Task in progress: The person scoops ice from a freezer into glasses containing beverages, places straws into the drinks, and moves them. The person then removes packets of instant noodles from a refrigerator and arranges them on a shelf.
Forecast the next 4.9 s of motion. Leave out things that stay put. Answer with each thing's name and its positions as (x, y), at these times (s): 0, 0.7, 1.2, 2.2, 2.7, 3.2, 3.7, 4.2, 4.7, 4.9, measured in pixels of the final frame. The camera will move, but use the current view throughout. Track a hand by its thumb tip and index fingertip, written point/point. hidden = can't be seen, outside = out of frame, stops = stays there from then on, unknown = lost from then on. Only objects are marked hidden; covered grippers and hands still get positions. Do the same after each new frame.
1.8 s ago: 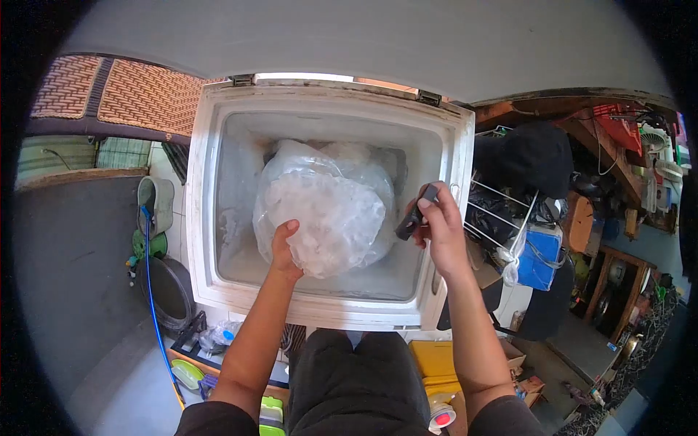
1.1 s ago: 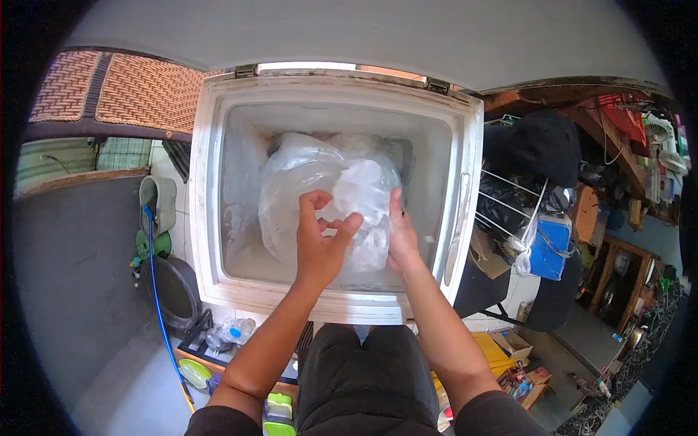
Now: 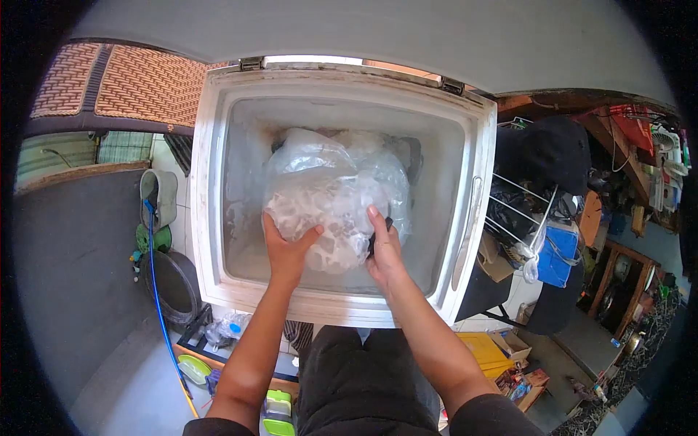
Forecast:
clear plastic bag of ice: (325, 221) (317, 210) (316, 207) (305, 209) (299, 201) (302, 208) (299, 213) (306, 217) stops
black-handled knife: (381, 235) (387, 220) (383, 190) (399, 198) (405, 202) (344, 219) (415, 194) (339, 221) (343, 224) (333, 224)
left hand: (321, 228)/(288, 203) (315, 215)/(287, 190) (321, 217)/(291, 187) (308, 212)/(278, 185) (291, 205)/(257, 168) (294, 205)/(267, 163) (286, 214)/(258, 173) (292, 213)/(267, 183) (296, 219)/(270, 192) (305, 228)/(277, 201)
right hand: (372, 205)/(364, 206) (391, 225)/(397, 221) (383, 192)/(394, 186) (356, 225)/(366, 223) (411, 196)/(419, 199) (347, 219)/(355, 215) (430, 191)/(434, 193) (345, 222)/(354, 219) (350, 224)/(356, 222) (342, 225)/(348, 222)

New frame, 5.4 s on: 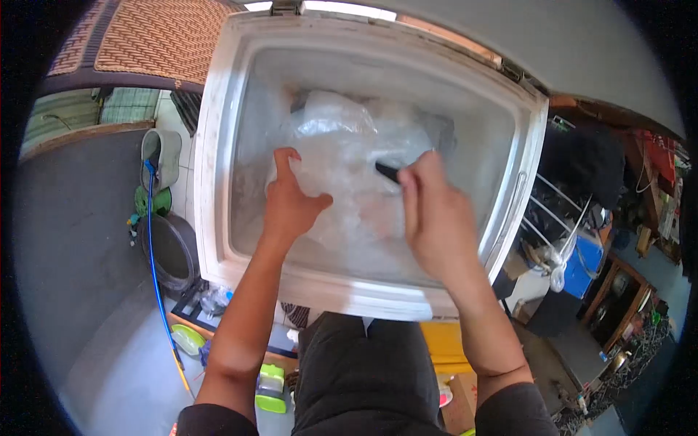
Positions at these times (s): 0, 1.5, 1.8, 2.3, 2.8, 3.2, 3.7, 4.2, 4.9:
black-handled knife: (393, 174) (404, 160) (423, 162) (371, 201) (407, 196) (395, 204) (379, 204) stops
left hand: (324, 201)/(296, 163) (325, 203)/(298, 166) (322, 196)/(297, 160) (329, 204)/(305, 168) (319, 206)/(292, 170) (320, 200)/(295, 164) (320, 207)/(297, 174) (329, 204)/(313, 165) (361, 192)/(374, 156)
right hand: (386, 200)/(392, 191) (393, 183)/(398, 179) (439, 158)/(443, 160) (387, 201)/(391, 197) (418, 194)/(423, 191) (410, 215)/(411, 202) (407, 177)/(415, 169) (407, 168)/(403, 157) (410, 166)/(403, 154)

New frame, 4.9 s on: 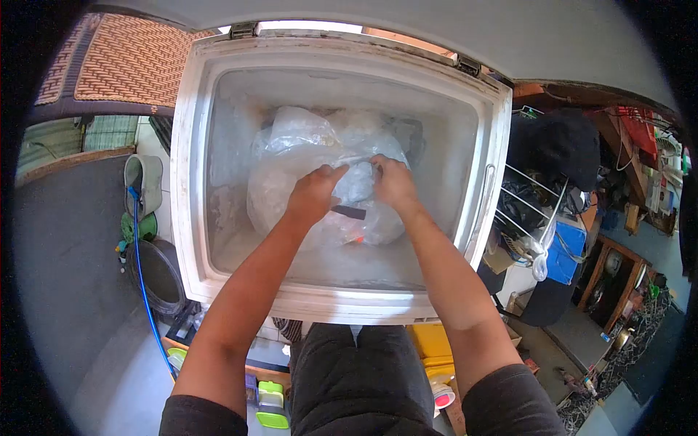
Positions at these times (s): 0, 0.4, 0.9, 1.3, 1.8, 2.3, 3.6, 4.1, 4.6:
metal ice scoop: (356, 182) (358, 189) (405, 235) (574, 368) (583, 374) (592, 360) (670, 196) stops
left hand: (333, 202)/(343, 166) (339, 215)/(346, 171) (291, 200)/(297, 178) (502, 340)/(498, 325) (574, 343)/(571, 339) (591, 327)/(590, 326) (675, 171)/(670, 166) stops
right hand: (380, 172)/(372, 162) (386, 171)/(379, 159) (419, 207)/(414, 191) (548, 338)/(552, 319) (567, 367)/(569, 359) (578, 356)/(580, 350) (662, 188)/(662, 176) stops

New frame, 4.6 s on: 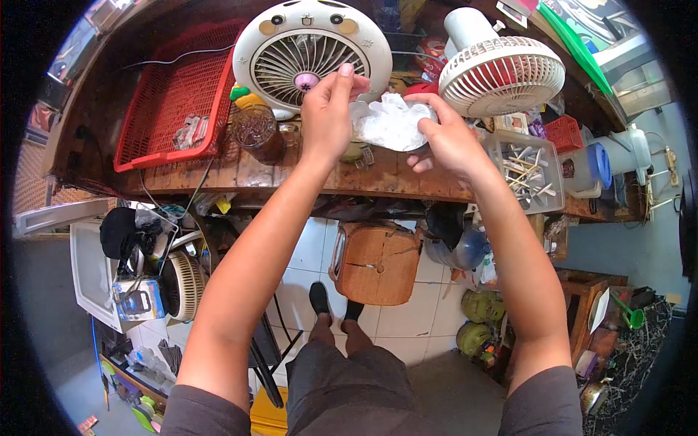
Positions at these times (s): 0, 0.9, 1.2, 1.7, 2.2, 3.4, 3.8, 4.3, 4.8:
metal ice scoop: (393, 123) (394, 126) (398, 125) (385, 117) (391, 114) (199, 388) (157, 405) (112, 362) (101, 275)
left hand: (346, 65)/(366, 81) (348, 68)/(372, 83) (336, 69)/(363, 83) (337, 130)/(352, 110) (369, 122)/(377, 114) (214, 429)/(212, 429) (169, 428)/(168, 427) (117, 394)/(115, 392) (88, 277)/(87, 272)
right hand: (418, 123)/(405, 103) (405, 120)/(409, 106) (409, 118)/(413, 100) (399, 109)/(396, 92) (403, 95)/(397, 83) (199, 390)/(193, 374) (154, 407)/(152, 395) (110, 358)/(108, 350) (99, 288)/(104, 271)

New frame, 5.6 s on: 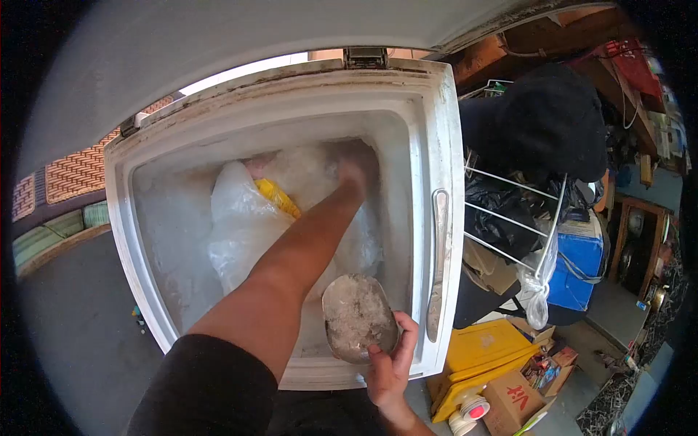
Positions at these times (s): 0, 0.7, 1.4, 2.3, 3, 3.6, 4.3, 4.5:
metal ice scoop: (359, 317) (363, 311) (350, 299) (335, 300) (333, 275) (344, 273) (332, 291) (320, 292)
large ice chunk: hidden hidden (359, 161) (332, 315) (342, 308) (354, 299) (340, 313) (332, 318)
left hand: (368, 161)/(367, 155) (370, 155)/(365, 144) (362, 174)/(368, 149) (312, 305)/(345, 291) (313, 315)/(328, 303) (273, 261)/(271, 240) (272, 305)/(275, 284) (301, 335)/(306, 319)
right hand: (371, 348)/(392, 311) (378, 337)/(390, 302) (371, 323)/(375, 287) (350, 291)/(344, 262) (355, 291)/(355, 256) (364, 286)/(366, 253) (358, 302)/(350, 268) (350, 305)/(339, 269)

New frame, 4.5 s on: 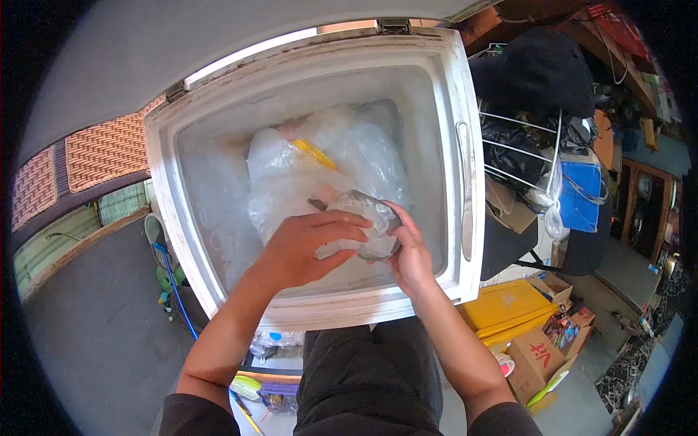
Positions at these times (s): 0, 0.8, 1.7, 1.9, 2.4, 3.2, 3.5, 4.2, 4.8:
metal ice scoop: (365, 223) (367, 221) (359, 221) (358, 224) (460, 302) (594, 338) (613, 320) (665, 164) hidden
large ice chunk: (377, 246) (376, 240) (373, 238) (372, 240) (516, 313) (589, 349) (609, 330) (666, 176) hidden
left hand: (354, 257)/(361, 236) (331, 235)/(333, 185) (325, 189)/(321, 182) (330, 207)/(335, 197) (347, 274)/(314, 288) (571, 329)/(572, 321) (603, 305)/(605, 298) (651, 166)/(652, 160) unknown
right hand: (393, 231)/(380, 202) (390, 222)/(378, 196) (383, 226)/(367, 199) (383, 226)/(366, 199) (485, 304)/(476, 263) (595, 346)/(599, 332) (614, 327)/(616, 314) (670, 168)/(667, 152) unknown

